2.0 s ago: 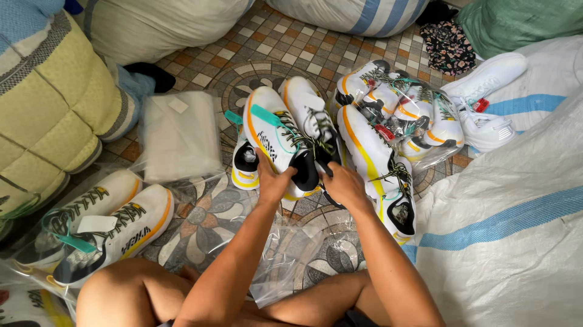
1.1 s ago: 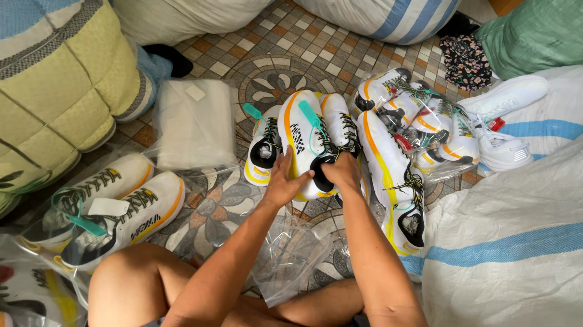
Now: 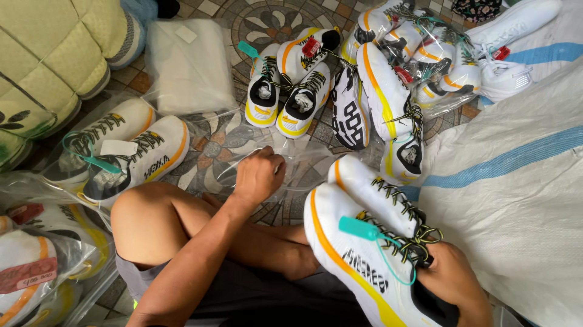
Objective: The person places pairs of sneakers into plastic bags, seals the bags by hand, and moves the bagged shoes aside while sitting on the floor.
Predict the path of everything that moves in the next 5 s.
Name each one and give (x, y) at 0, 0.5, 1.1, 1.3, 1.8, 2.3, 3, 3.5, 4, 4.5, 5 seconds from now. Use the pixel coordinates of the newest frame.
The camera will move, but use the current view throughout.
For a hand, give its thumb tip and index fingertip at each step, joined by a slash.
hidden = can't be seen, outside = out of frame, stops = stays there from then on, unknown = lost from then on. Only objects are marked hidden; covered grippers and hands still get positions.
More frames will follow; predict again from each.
pair of white sneakers with orange and yellow soles: (375, 238) (346, 227) (289, 235) (283, 241) (280, 239) (280, 239) (280, 239) (280, 239) (280, 239) (284, 242) (289, 240)
clear plastic zip bag: (278, 163) (271, 151) (287, 153) (280, 154) (287, 153) (274, 156) (277, 174) (271, 185) (275, 198) (282, 200) (286, 199)
left hand: (282, 164)/(276, 168) (288, 152)/(293, 150) (276, 145)/(279, 148) (275, 161)/(281, 160) (273, 160)/(279, 158) (238, 179)/(240, 178) (227, 200)/(221, 198) (208, 226)/(203, 218) (212, 275)/(211, 274) (217, 262)/(228, 243) (256, 227)/(256, 229)
right hand: (418, 267)/(422, 267) (373, 266)/(383, 266) (288, 273)/(304, 257) (293, 286)/(302, 258) (320, 169)/(319, 149) (329, 183)/(329, 177) (341, 211)/(335, 210) (330, 241)/(330, 227) (330, 278)/(328, 259) (336, 276)/(334, 253) (339, 239)/(333, 235)

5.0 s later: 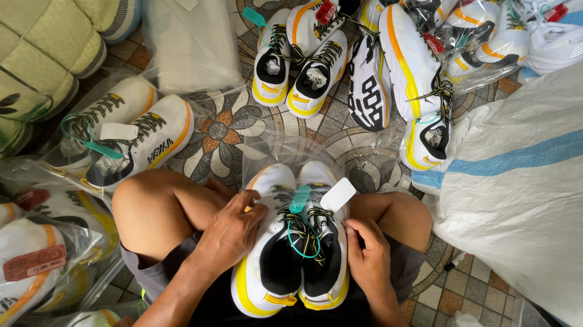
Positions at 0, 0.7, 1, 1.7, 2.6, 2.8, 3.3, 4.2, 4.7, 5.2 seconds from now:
pair of white sneakers with orange and yellow soles: (293, 238) (295, 233) (294, 231) (301, 238) outside outside (326, 42) (330, 43) (330, 41) (329, 46)
clear plastic zip bag: (293, 186) (295, 190) (295, 193) (297, 205) outside outside (321, 57) (326, 59) (321, 56) (318, 61)
left hand: (261, 215)/(262, 217) (291, 242)/(295, 233) (247, 230)/(248, 225) (233, 231)/(238, 222) outside outside (273, 101)/(259, 104) (273, 109)/(270, 112) (256, 87)/(261, 101) (283, 124)/(284, 130)
right hand: (351, 228)/(344, 223) (338, 242)/(336, 240) (360, 259)/(350, 256) (359, 239)/(357, 242) outside (502, 0)/outside (361, 120)/(365, 116) (348, 128)/(345, 141) (356, 134)/(363, 128) (352, 136)/(355, 133)

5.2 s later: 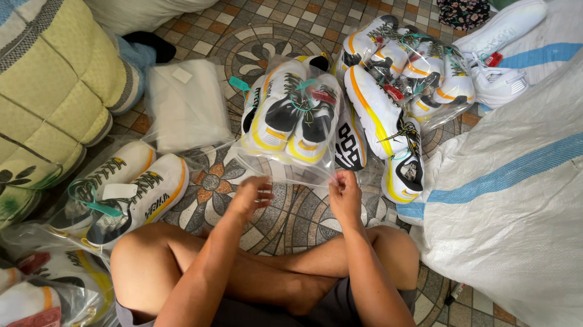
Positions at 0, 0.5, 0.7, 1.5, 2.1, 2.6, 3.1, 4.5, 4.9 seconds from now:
left hand: (267, 175)/(270, 180) (330, 186)/(327, 185) (328, 183)/(325, 182) (329, 183)/(328, 187) (332, 188)/(330, 191) (325, 177)/(326, 185) (319, 171)/(320, 180) (302, 158)/(304, 166) (317, 171)/(319, 178)
right hand: (331, 181)/(335, 178) (333, 184)/(333, 181) (333, 187)/(334, 179) (331, 181)/(329, 187) (328, 181)/(328, 187) (329, 181)/(328, 187) (328, 181)/(327, 186) (331, 182)/(331, 187) (342, 173)/(332, 182)

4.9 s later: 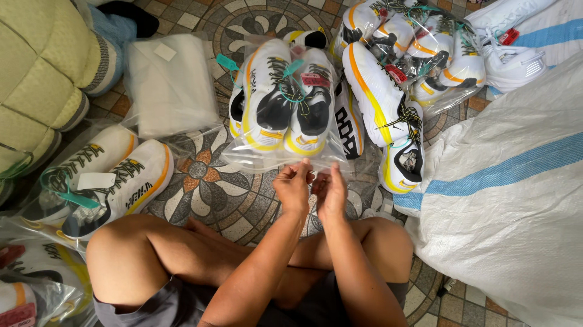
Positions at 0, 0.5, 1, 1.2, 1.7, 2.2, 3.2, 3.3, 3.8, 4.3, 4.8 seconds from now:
left hand: (308, 160)/(310, 167) (300, 149)/(301, 158) (301, 155)/(302, 164) (301, 156)/(301, 165) (283, 155)/(289, 167) (306, 157)/(306, 168) (311, 156)/(309, 163) (310, 156)/(308, 164) (304, 157)/(306, 167) (297, 159)/(299, 170) (288, 161)/(291, 170)
right hand: (335, 162)/(324, 171) (321, 158)/(319, 167) (315, 156)/(315, 164) (313, 157)/(315, 164) (313, 156)/(317, 164) (312, 154)/(316, 163) (312, 155)/(317, 162) (312, 156)/(317, 163) (311, 157)/(316, 163) (308, 158)/(311, 165) (296, 159)/(302, 166)

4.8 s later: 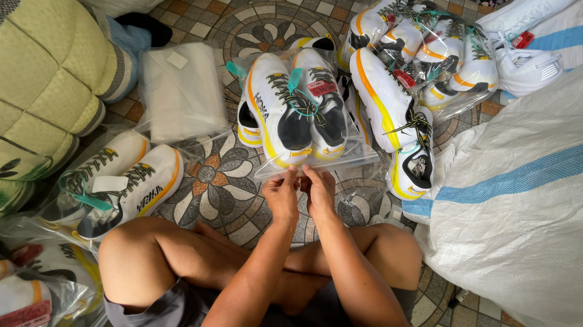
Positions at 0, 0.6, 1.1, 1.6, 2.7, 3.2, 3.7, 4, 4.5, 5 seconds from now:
pair of white sneakers with orange and yellow soles: (297, 107) (296, 107) (297, 108) (297, 109) (294, 112) (294, 114) (295, 117) (296, 115) (299, 122) (254, 132)
clear plastic zip bag: (300, 114) (300, 114) (300, 115) (300, 117) (296, 120) (293, 119) (295, 123) (295, 122) (299, 128) (253, 139)
left hand: (293, 166)/(295, 175) (278, 172)/(285, 179) (272, 175)/(280, 183) (279, 174)/(283, 185) (287, 173)/(289, 182) (271, 179)/(269, 186) (274, 126)/(254, 110) (279, 140)/(253, 112) (259, 138)/(245, 121) (197, 174)/(177, 151)
right hand: (301, 164)/(306, 170) (307, 165)/(311, 173) (322, 163)/(319, 172) (310, 166)/(308, 176) (348, 160)/(352, 170) (342, 146)/(336, 146) (329, 147)/(338, 133) (311, 157)/(337, 136) (325, 155)/(322, 150) (279, 176)/(268, 171)

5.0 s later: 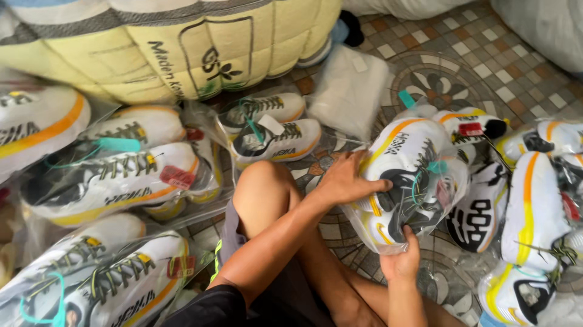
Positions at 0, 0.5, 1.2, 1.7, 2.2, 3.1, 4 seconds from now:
pair of white sneakers with orange and yellow soles: (414, 177) (254, 104) (253, 117) (241, 122) stops
clear plastic zip bag: (410, 182) (248, 106) (246, 121) (235, 125) stops
clear plastic zip bag: hidden hidden hidden hidden hidden (364, 101) (364, 128)
left hand: (390, 185)/(369, 151) (235, 79)/(239, 43) (216, 81)/(213, 75) (393, 170)/(399, 155) (370, 196)/(370, 196) (365, 152)/(350, 150) (365, 139)/(366, 144)
right hand: (407, 227)/(396, 213) (236, 154)/(248, 144) (227, 169)/(252, 162) (327, 208)/(324, 209) (353, 149)/(353, 143) (364, 125)/(357, 115) (406, 162)/(399, 164)

